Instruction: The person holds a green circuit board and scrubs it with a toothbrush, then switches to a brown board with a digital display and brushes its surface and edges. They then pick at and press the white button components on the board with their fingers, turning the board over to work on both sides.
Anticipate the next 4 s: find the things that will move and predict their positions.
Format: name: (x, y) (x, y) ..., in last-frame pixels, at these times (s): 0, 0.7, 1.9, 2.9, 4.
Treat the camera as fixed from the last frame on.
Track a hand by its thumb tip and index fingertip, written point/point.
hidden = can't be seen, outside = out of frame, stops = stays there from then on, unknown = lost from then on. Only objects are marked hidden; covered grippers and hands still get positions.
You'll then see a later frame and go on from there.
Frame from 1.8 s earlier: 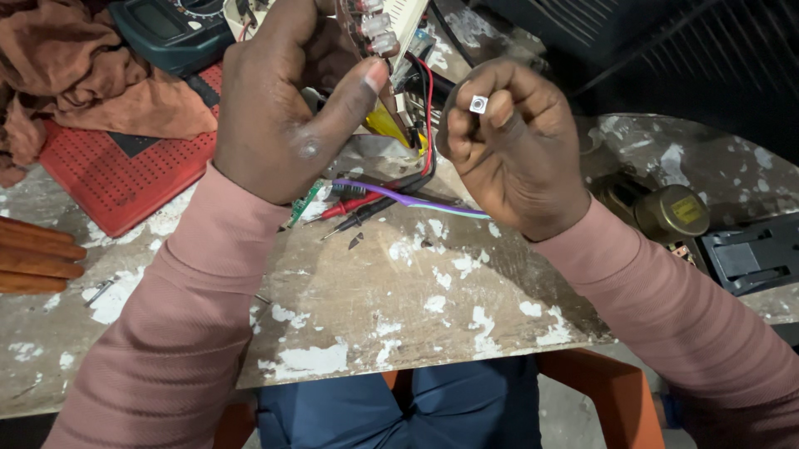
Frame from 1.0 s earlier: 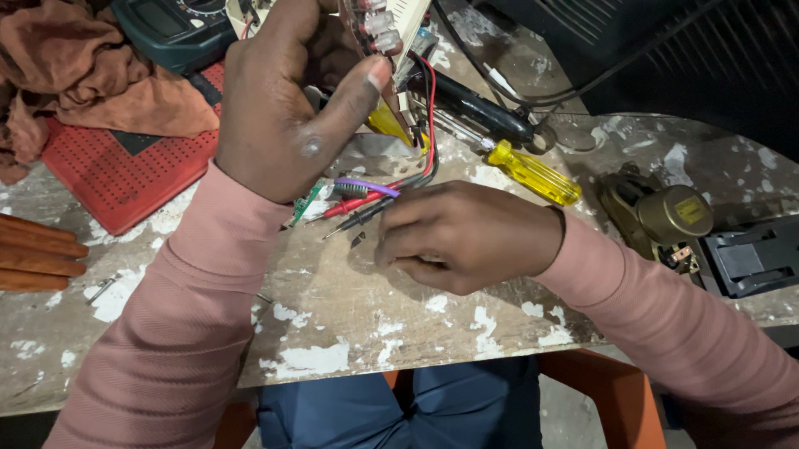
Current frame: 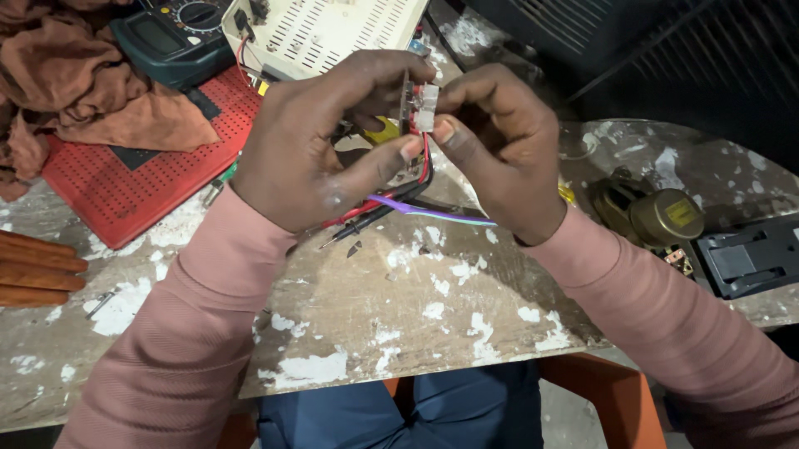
left hand: (422, 147)/(417, 76) (418, 152)/(419, 77) (412, 157)/(412, 82) (421, 155)/(417, 77) (416, 167)/(419, 81)
right hand: (440, 127)/(447, 115) (430, 130)/(443, 117) (437, 122)/(431, 118) (444, 122)/(441, 117) (426, 137)/(432, 117)

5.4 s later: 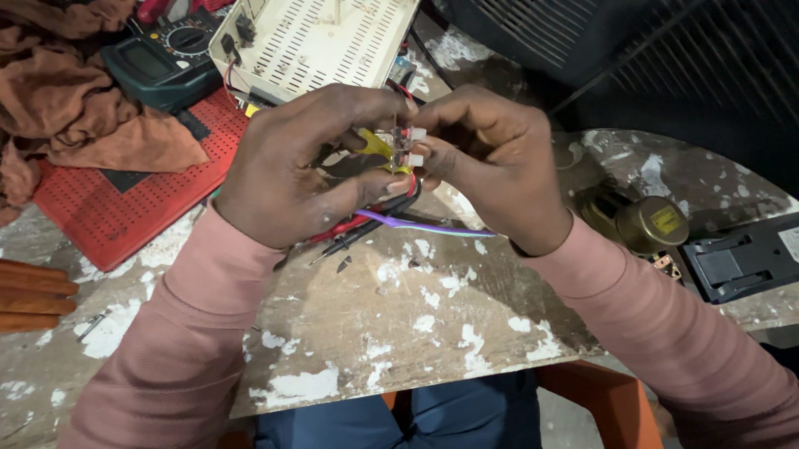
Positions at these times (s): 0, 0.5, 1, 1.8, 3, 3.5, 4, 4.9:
left hand: (403, 186)/(402, 107) (403, 188)/(404, 108) (409, 191)/(412, 114) (428, 191)/(402, 119) (413, 186)/(402, 107) (423, 197)/(407, 133) (417, 185)/(401, 111) (413, 178)/(406, 130)
right hand: (421, 148)/(414, 127) (413, 157)/(426, 123) (421, 159)/(439, 128) (436, 157)/(448, 150) (419, 147)/(430, 123) (420, 163)/(448, 145) (418, 153)/(444, 129) (430, 159)/(445, 176)

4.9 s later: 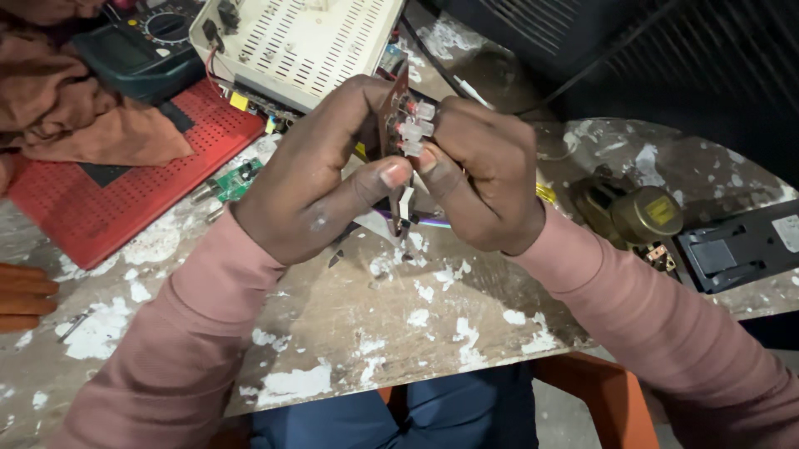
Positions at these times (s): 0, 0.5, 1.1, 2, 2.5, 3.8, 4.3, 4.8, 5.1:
brown circuit board with white buttons and digital display: (398, 147) (375, 129) (385, 124) (397, 114) (409, 130) (402, 143) (397, 138) (401, 146) (400, 146)
left hand: (405, 170)/(398, 120) (358, 137)/(379, 80) (358, 109)/(373, 47) (383, 115)/(370, 92) (394, 119)/(384, 102) (393, 112)/(386, 106) (389, 115)/(387, 103) (393, 114)/(389, 112) (387, 110)/(381, 106)
right hand: (423, 150)/(439, 167) (419, 141)/(439, 132) (376, 190)/(368, 121) (369, 177)/(378, 115) (380, 158)/(395, 89) (380, 182)/(425, 24) (382, 193)/(407, 26) (379, 188)/(411, 45) (384, 186)/(415, 44)

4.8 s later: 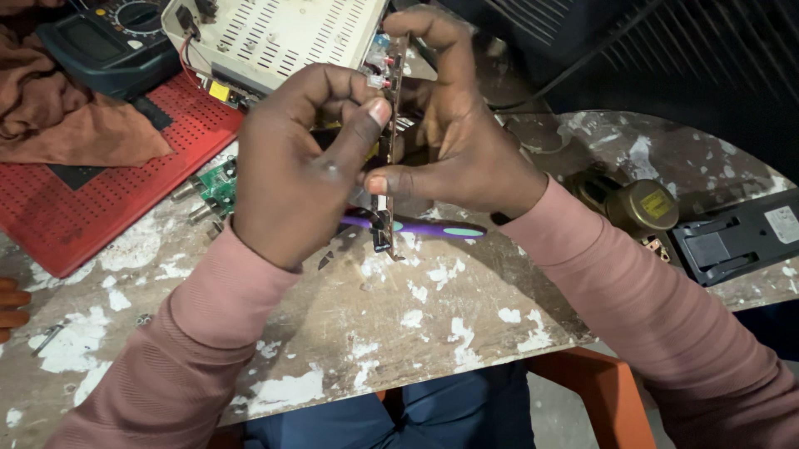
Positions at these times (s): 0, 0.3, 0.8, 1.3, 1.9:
left hand: (382, 108)/(378, 105) (376, 104)/(369, 100) (373, 97)/(365, 99) (373, 104)/(365, 99) (362, 88)/(352, 109)
right hand: (370, 184)/(399, 36) (374, 183)/(404, 34) (369, 178)/(400, 33) (372, 185)/(397, 9) (397, 115)/(374, 76)

